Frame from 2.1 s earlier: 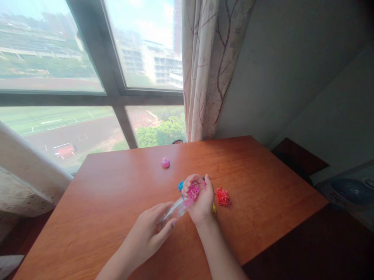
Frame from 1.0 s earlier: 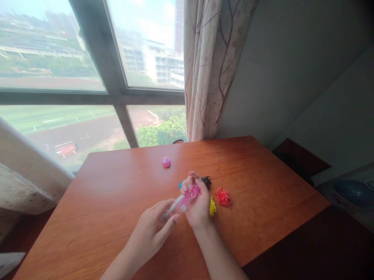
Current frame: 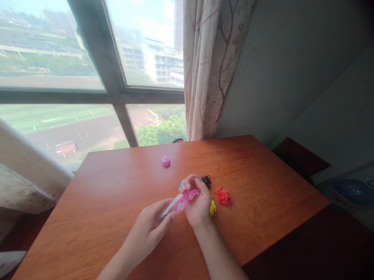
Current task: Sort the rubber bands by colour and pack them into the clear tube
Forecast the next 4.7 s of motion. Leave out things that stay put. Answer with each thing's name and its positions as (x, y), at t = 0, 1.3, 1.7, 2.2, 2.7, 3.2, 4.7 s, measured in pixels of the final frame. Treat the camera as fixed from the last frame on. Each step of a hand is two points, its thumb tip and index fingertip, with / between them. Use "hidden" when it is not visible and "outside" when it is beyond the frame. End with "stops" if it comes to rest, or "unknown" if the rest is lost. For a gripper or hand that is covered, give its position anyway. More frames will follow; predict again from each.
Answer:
clear plastic tube: (173, 208) (173, 208) (172, 208) (172, 206) (173, 209) (172, 202) (164, 199)
bunch of pink rubber bands: (188, 197) (186, 198) (183, 200) (180, 200) (179, 205) (175, 197) (163, 205)
left hand: (177, 212)/(179, 207) (175, 213)/(179, 206) (173, 213)/(177, 204) (171, 213)/(176, 200) (171, 216)/(174, 203) (169, 213)/(173, 196) (167, 205)/(170, 192)
right hand: (196, 179)/(191, 182) (195, 181)/(190, 182) (189, 188)/(190, 169) (192, 184)/(190, 175) (185, 184)/(170, 177) (188, 178)/(173, 175) (196, 197)/(196, 199)

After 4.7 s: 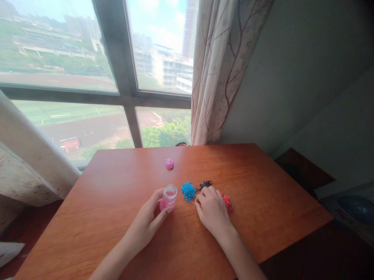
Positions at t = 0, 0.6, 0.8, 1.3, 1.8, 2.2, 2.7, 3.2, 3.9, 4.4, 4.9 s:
clear plastic tube: (168, 200) (170, 200) (170, 201) (170, 201) (170, 200) (170, 200) (171, 200) (171, 201) (182, 215) (181, 215) (179, 215)
bunch of pink rubber bands: (167, 205) (166, 206) (166, 206) (166, 206) (166, 206) (165, 206) (166, 206) (167, 207) (172, 224) (168, 225) (166, 224)
bunch of yellow rubber bands: hidden (200, 202) (202, 204) (207, 211) (207, 211) (205, 210) hidden hidden (207, 190) (207, 191) (202, 193)
left hand: (171, 206)/(174, 193) (171, 208)/(174, 194) (171, 208)/(175, 193) (171, 209)/(174, 195) (170, 208)/(174, 194) (171, 209)/(174, 195) (171, 209)/(175, 195) (171, 209)/(175, 195) (184, 225)/(187, 210) (183, 221)/(184, 218) (183, 220)/(180, 224)
right hand: (198, 201)/(198, 203) (198, 202)/(200, 202) (200, 198)/(199, 201) (219, 208)/(216, 213) (213, 208)/(211, 200) (198, 209)/(203, 197) (199, 205)/(201, 205) (199, 202)/(202, 213) (211, 170)/(210, 180) (212, 172)/(211, 182) (210, 172)/(204, 182)

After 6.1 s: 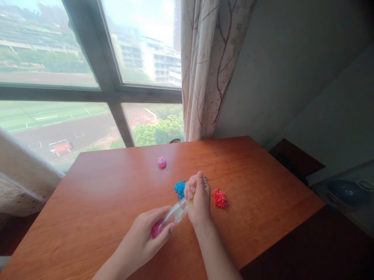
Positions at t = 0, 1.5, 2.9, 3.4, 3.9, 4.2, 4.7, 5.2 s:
clear plastic tube: (171, 218) (170, 219) (170, 220) (170, 213) (170, 214) (169, 212) stops
bunch of yellow rubber bands: (192, 198) (189, 197) (188, 199) (185, 195) (186, 195) (186, 194) (185, 195) (181, 202)
left hand: (174, 225)/(173, 225) (175, 223)/(173, 231) (175, 225)/(172, 232) (175, 216)/(175, 220) (175, 218)/(173, 223) (174, 216)/(174, 221) (173, 216)/(174, 217) (172, 218)/(171, 220)
right hand: (202, 172)/(194, 187) (194, 173)/(189, 183) (194, 173)/(190, 188) (194, 176)/(189, 185) (195, 175)/(191, 181) (193, 177)/(188, 181) (189, 179)/(190, 176) (180, 193)/(184, 187)

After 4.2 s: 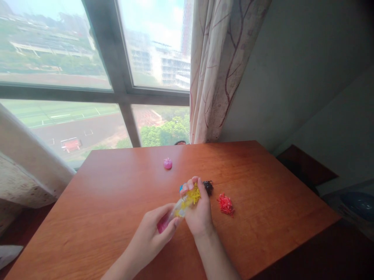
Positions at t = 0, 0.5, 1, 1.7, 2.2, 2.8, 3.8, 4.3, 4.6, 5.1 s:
bunch of yellow rubber bands: (193, 196) (191, 197) (187, 204) (193, 201) (189, 201) (188, 205) (192, 203) (189, 202) (189, 202) (188, 199)
left hand: (180, 218)/(179, 222) (179, 218)/(179, 219) (177, 219)/(176, 221) (179, 222)/(179, 223) (178, 218)/(180, 214) (178, 219)/(179, 215) (178, 220)/(176, 226) (178, 218)/(175, 224) (179, 218)/(180, 217) (177, 217)/(181, 208)
right hand: (200, 179)/(195, 183) (196, 181)/(196, 178) (186, 194)/(190, 190) (202, 178)/(195, 178) (193, 187)/(194, 179) (190, 191)/(196, 193) (204, 178)/(201, 180) (198, 179)/(195, 180) (196, 181)/(191, 181) (199, 181)/(194, 180)

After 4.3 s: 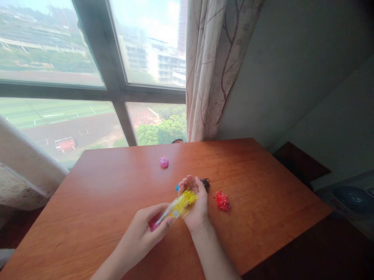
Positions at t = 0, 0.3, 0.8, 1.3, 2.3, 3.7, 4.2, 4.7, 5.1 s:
bunch of yellow rubber bands: (185, 201) (185, 201) (184, 198) (189, 204) (189, 202) (180, 207) (186, 204) stops
left hand: (174, 217)/(171, 223) (174, 217)/(176, 216) (172, 216)/(177, 206) (176, 225)/(181, 213) (177, 221)/(183, 207) (175, 217)/(179, 209) (175, 218)/(179, 211) (178, 220)/(179, 220) (178, 220)/(180, 214)
right hand: (194, 178)/(191, 179) (193, 179)/(188, 180) (195, 179)/(190, 178) (208, 175)/(209, 172) (200, 177)/(198, 176) (184, 194)/(190, 186) (197, 181)/(193, 184) (200, 179)/(193, 176) (196, 183)/(197, 174)

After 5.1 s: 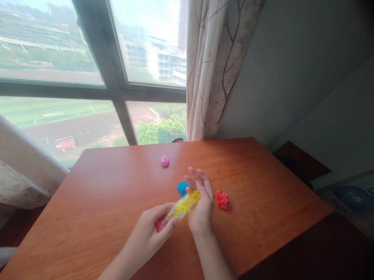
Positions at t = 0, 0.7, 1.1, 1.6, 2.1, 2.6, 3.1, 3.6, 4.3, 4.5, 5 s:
clear plastic tube: (174, 213) (171, 213) (173, 213) (172, 213) (166, 203) (168, 207) (165, 202) (167, 202) (169, 204) (170, 204) (174, 209)
bunch of pink rubber bands: (160, 225) (159, 224) (159, 224) (158, 224) (157, 216) (159, 212) (160, 208) hidden hidden hidden (164, 219)
bunch of yellow rubber bands: (188, 203) (180, 206) (184, 205) (179, 206) (172, 195) (168, 208) (166, 200) (168, 200) (170, 202) (170, 203) (172, 211)
bunch of red rubber bands: (223, 200) (223, 200) (223, 200) (223, 200) (223, 200) (223, 200) (223, 200) (219, 200) (224, 192) (225, 189) (232, 190)
left hand: (179, 219)/(181, 213) (176, 217)/(178, 213) (177, 219)/(178, 217) (175, 218)/(177, 213) (169, 209)/(171, 194) (170, 216)/(171, 198) (166, 210)/(169, 194) (169, 211)/(172, 198) (171, 213)/(174, 200) (171, 214)/(174, 200) (174, 221)/(178, 201)
right hand: (197, 183)/(198, 173) (188, 199)/(189, 180) (197, 184)/(191, 181) (194, 184)/(178, 176) (191, 194)/(179, 181) (186, 218)/(168, 211) (228, 184)/(220, 179) (213, 201)/(213, 191) (215, 191)/(219, 200) (218, 184)/(226, 196) (229, 174)/(230, 184)

